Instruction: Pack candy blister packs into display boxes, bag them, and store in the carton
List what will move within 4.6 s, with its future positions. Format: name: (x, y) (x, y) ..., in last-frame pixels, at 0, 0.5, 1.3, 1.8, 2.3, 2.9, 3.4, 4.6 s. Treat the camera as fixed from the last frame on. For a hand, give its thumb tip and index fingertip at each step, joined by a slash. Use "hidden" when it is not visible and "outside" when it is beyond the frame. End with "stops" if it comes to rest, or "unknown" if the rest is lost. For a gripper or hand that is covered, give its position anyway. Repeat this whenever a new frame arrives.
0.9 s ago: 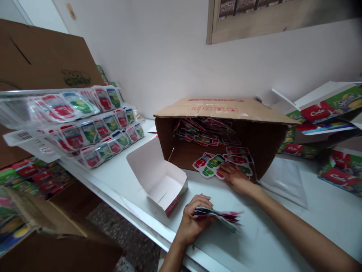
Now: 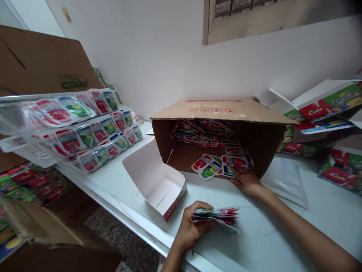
red and green candy pack: (235, 162) (235, 162) (236, 177) hidden hidden hidden hidden hidden
left hand: (215, 225)/(212, 212) (214, 224)/(209, 214) (217, 229)/(213, 214) (217, 231)/(204, 197) (218, 234)/(210, 212) (220, 236)/(212, 210) (216, 235)/(208, 206) unknown
right hand: (233, 178)/(229, 170) (236, 208)/(226, 211) (251, 189)/(238, 183) (234, 204)/(221, 201) unknown

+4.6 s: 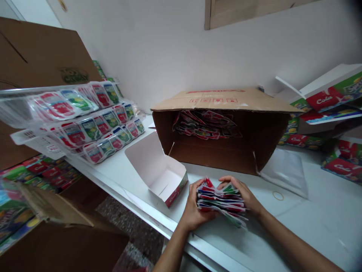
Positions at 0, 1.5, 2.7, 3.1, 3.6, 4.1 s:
red and green candy pack: hidden (221, 147) (235, 161) hidden hidden hidden
red and green candy pack: hidden hidden (224, 148) (224, 148) (226, 152) (225, 187)
right hand: (232, 178)/(222, 183) (226, 148)/(222, 147) (231, 171)/(230, 171) (232, 184)/(226, 195) (221, 159)/(222, 157) (234, 187)/(228, 191)

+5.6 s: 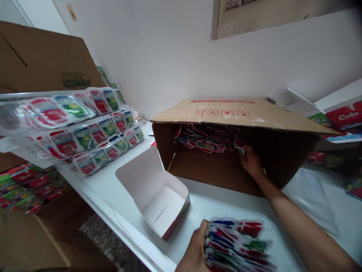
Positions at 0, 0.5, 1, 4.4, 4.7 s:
stack of candy blister packs: (238, 246) (243, 253) (240, 249) (183, 214) (193, 249)
Cola and Sprite display box: (165, 206) (165, 206) (165, 206) (187, 251) (199, 264)
right hand: (238, 152)/(239, 147) (254, 225)/(247, 229) outside/(262, 228) outside/(168, 240) (195, 266)/(189, 216)

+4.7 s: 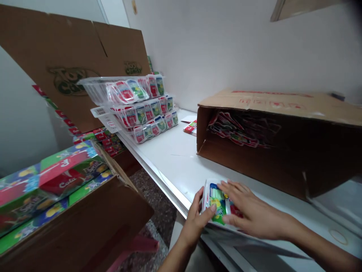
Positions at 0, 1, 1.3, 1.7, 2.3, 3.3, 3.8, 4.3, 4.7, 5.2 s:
stack of candy blister packs: (222, 202) (223, 202) (231, 210) (235, 218) (233, 221) (231, 218) (235, 220) (236, 219) (230, 213) (233, 213)
Cola and Sprite display box: (225, 213) (229, 214) (234, 215) (236, 218) (234, 218) (234, 217) (237, 218) (240, 219) (234, 217) (236, 217)
left hand: (210, 203)/(206, 187) (214, 212)/(206, 190) (216, 196)/(206, 177) (242, 201)/(254, 192) (250, 218)/(255, 199) (251, 199)/(250, 197) (247, 197)/(242, 190) (248, 187)/(249, 188) (211, 196)/(200, 185) (211, 219)/(221, 207)
right hand: (224, 210)/(219, 182) (219, 226)/(207, 196) (248, 197)/(243, 183) (255, 201)/(247, 191) (246, 207)/(244, 197) (253, 218)/(253, 203) (257, 212)/(249, 201) (254, 210)/(250, 197) (251, 215)/(246, 207) (269, 243)/(252, 222)

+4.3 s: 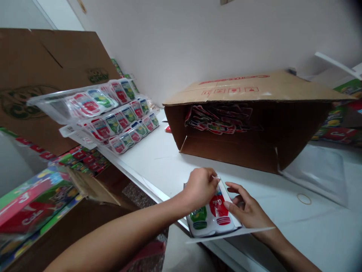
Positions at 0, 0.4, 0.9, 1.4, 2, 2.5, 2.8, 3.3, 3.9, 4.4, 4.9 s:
Cola and Sprite display box: (214, 211) (210, 210) (211, 210) (209, 207) (208, 210) (206, 207) (205, 206) (206, 207) (211, 207) stops
left hand: (218, 179)/(219, 180) (186, 196)/(179, 185) (187, 218)/(195, 205) (194, 209)/(184, 189) (192, 190)/(190, 187) (192, 192)/(189, 186) (192, 192)/(189, 186) (193, 186)/(192, 184) (196, 180)/(199, 183) (197, 179)/(200, 180) (198, 180)/(201, 184)
right hand: (227, 199)/(226, 186) (226, 204)/(224, 196) (241, 227)/(226, 210) (225, 205)/(228, 186) (206, 193)/(199, 178) (202, 187)/(198, 183) (201, 188)/(197, 183) (199, 187)/(196, 186) (214, 181)/(212, 180) (211, 179)/(212, 180) (210, 180)/(211, 179)

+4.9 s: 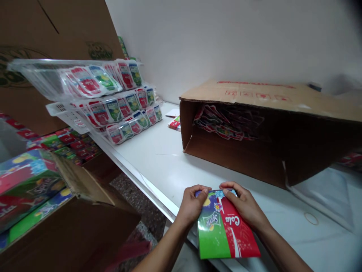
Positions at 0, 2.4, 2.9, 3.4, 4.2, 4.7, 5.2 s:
Cola and Sprite display box: (225, 224) (268, 231) (272, 239) stops
clear plastic bag: hidden outside (330, 173) (274, 159) (265, 153) (276, 161) (275, 184)
left hand: (212, 189)/(212, 192) (271, 205)/(268, 200) (300, 182)/(277, 183) (252, 152)/(244, 169) (225, 150)/(224, 150) (233, 167)/(236, 165) (249, 194)/(251, 192)
right hand: (224, 189)/(222, 188) outside (348, 157)/(343, 162) (270, 185)/(281, 172) (282, 166)/(272, 162) (293, 186)/(288, 184) (305, 220)/(304, 218)

